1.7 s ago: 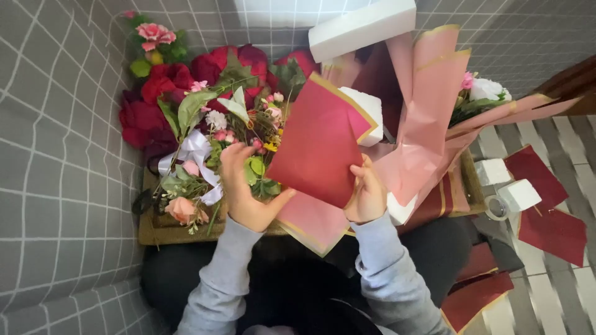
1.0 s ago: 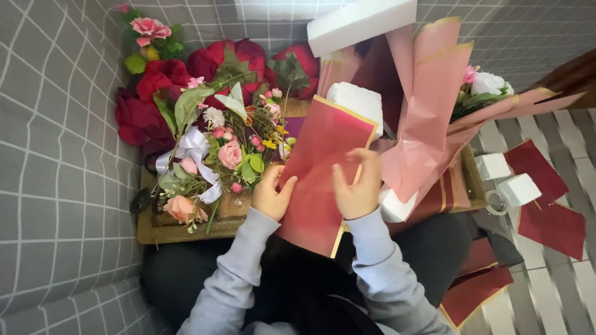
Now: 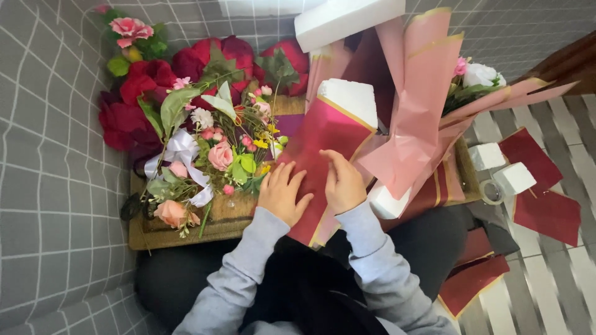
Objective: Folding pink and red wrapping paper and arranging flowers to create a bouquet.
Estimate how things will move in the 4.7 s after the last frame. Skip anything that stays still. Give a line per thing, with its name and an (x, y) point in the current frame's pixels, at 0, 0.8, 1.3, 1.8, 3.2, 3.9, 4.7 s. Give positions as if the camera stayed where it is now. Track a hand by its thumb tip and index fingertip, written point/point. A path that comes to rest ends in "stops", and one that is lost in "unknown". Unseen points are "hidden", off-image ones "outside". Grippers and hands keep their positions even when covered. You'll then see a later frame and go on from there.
red wrapping paper sheet with gold border: (317, 166) (319, 151) stops
large red rose with leafy stem: (216, 65) (216, 65) (216, 65) (216, 65) (206, 65) (186, 66) (154, 63)
leafy stem with small pink blossoms: (172, 106) (172, 106) (172, 106) (172, 106) (172, 106) (160, 109) (122, 108)
left hand: (312, 194)/(304, 172) (305, 191)/(311, 184) (292, 181)/(289, 173) (284, 188)/(277, 178) (184, 203)/(179, 200) (142, 164)/(150, 156) (151, 162)/(154, 162)
right hand: (333, 168)/(322, 152) (313, 181)/(301, 168) (301, 186)/(298, 180) (289, 187)/(281, 181) (241, 129)/(241, 115) (228, 115)/(231, 102) (180, 148)/(168, 139)

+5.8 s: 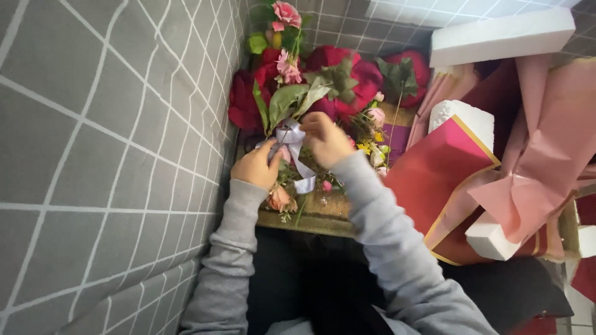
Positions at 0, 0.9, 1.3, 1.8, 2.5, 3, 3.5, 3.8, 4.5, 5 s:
leafy stem with small pink blossoms: (282, 97) (288, 85) stops
pale pink rose sprig: hidden (322, 153) (338, 142) (370, 106) (280, 88) stops
white satin ribbon: (292, 147) (292, 147) (288, 146) (310, 149) (307, 163) stops
left hand: (280, 155)/(275, 144) (305, 173)/(303, 165) (306, 179)/(302, 164) (325, 175)/(322, 155) (273, 140)/(242, 116) (392, 187)/(402, 190) (426, 189)/(441, 192) (430, 194)/(447, 197) (370, 192)/(384, 191) (374, 194)/(376, 191)
right hand: (310, 139)/(305, 119) (304, 176)/(320, 135) (335, 159)/(333, 132) (394, 131)/(360, 115) (341, 148)/(343, 106) (425, 180)/(439, 209) (424, 190)/(436, 188) (426, 191)/(438, 184) (375, 189)/(384, 180) (384, 191)/(391, 179)

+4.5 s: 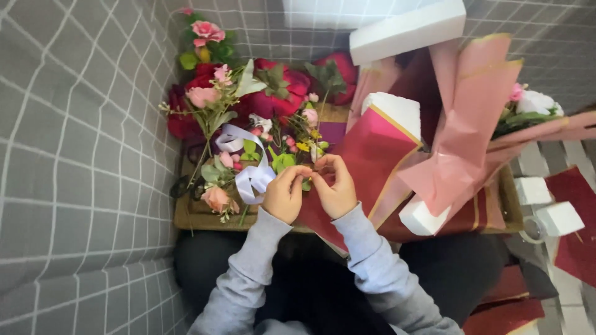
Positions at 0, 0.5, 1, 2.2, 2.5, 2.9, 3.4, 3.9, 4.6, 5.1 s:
left hand: (299, 177)/(311, 173) (303, 178)/(307, 175) (302, 178)/(306, 170) (299, 181)/(299, 172) (297, 181)/(297, 171) (297, 180)/(297, 170) (300, 174)/(303, 164) (302, 174)/(304, 165) (306, 172)/(299, 147) (308, 174)/(304, 154)
right hand: (312, 175)/(318, 165) (321, 175)/(324, 163) (308, 187)/(309, 176) (311, 181)/(311, 177) (300, 160)/(294, 154) (304, 164)/(296, 158) (316, 164)/(304, 162) (314, 172)/(320, 164) (323, 169)/(334, 144) (326, 174)/(337, 147)

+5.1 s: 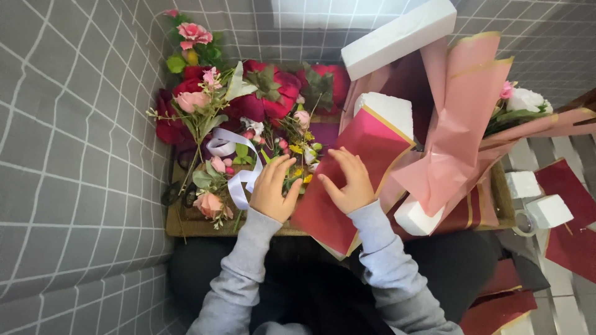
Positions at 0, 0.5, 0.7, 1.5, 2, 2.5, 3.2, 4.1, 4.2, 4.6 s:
left hand: (301, 179)/(296, 159) (304, 176)/(301, 162) (305, 178)/(302, 167) (309, 180)/(300, 170) (307, 180)/(302, 176) (306, 175)/(299, 184) (309, 181)/(294, 152) (304, 184)/(296, 161) stops
right hand: (320, 178)/(330, 151) (312, 185)/(316, 161) (309, 188)/(313, 164) (314, 187)/(314, 165) (318, 183)/(320, 161) (324, 179)/(325, 157) (321, 179)/(323, 157) stops

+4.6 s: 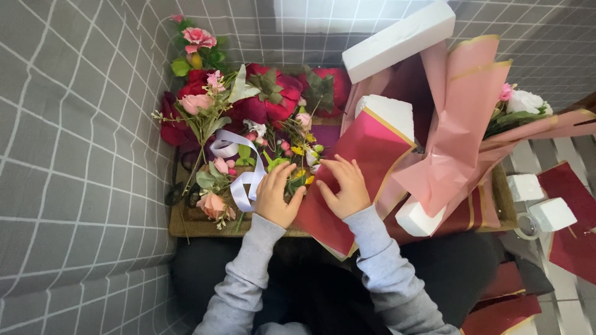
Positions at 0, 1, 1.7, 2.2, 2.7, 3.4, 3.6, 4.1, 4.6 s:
large red rose with long thin stem: (324, 91) (324, 91) (306, 69) (219, 63) (215, 80) (204, 80) (212, 78) stops
left hand: (303, 186)/(296, 164) (275, 201)/(265, 183) (274, 194)/(262, 177) (251, 171)/(247, 153) (219, 167)/(221, 163) (214, 176)/(209, 166) (239, 180)/(217, 163) (297, 187)/(296, 173) (296, 183)/(294, 165)
right hand: (318, 184)/(320, 162) (286, 192)/(284, 173) (301, 157)/(298, 144) (256, 178)/(249, 162) (238, 197)/(232, 178) (263, 192)/(259, 178) (258, 195)/(254, 180) (301, 166)/(302, 150) (318, 183)/(317, 165)

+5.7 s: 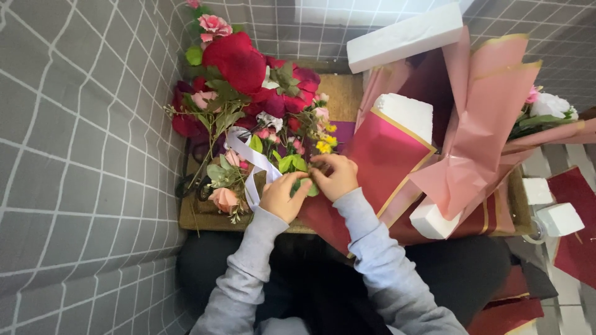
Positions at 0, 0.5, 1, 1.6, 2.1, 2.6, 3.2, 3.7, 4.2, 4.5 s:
yellow flower sprig: (325, 144) (335, 131) (336, 135) (319, 141) (322, 152) (321, 154) (312, 147) (322, 147) (308, 146) (304, 146)
left hand: (311, 181)/(306, 176) (308, 191)/(303, 175) (310, 186)/(319, 180) (320, 177)/(314, 157) (315, 169)/(317, 165) (316, 171)/(314, 160) (314, 173)/(314, 175) (313, 171)/(313, 172) (318, 172)/(317, 173) (317, 174)/(316, 173)
right hand: (314, 173)/(314, 163) (330, 154)/(335, 145) (335, 169)/(347, 168) (325, 172)/(335, 167) (330, 170)/(333, 156) (319, 175)/(325, 159) (325, 173)/(322, 168) (327, 170)/(321, 164) (326, 168)/(322, 167) (324, 170)/(324, 158)

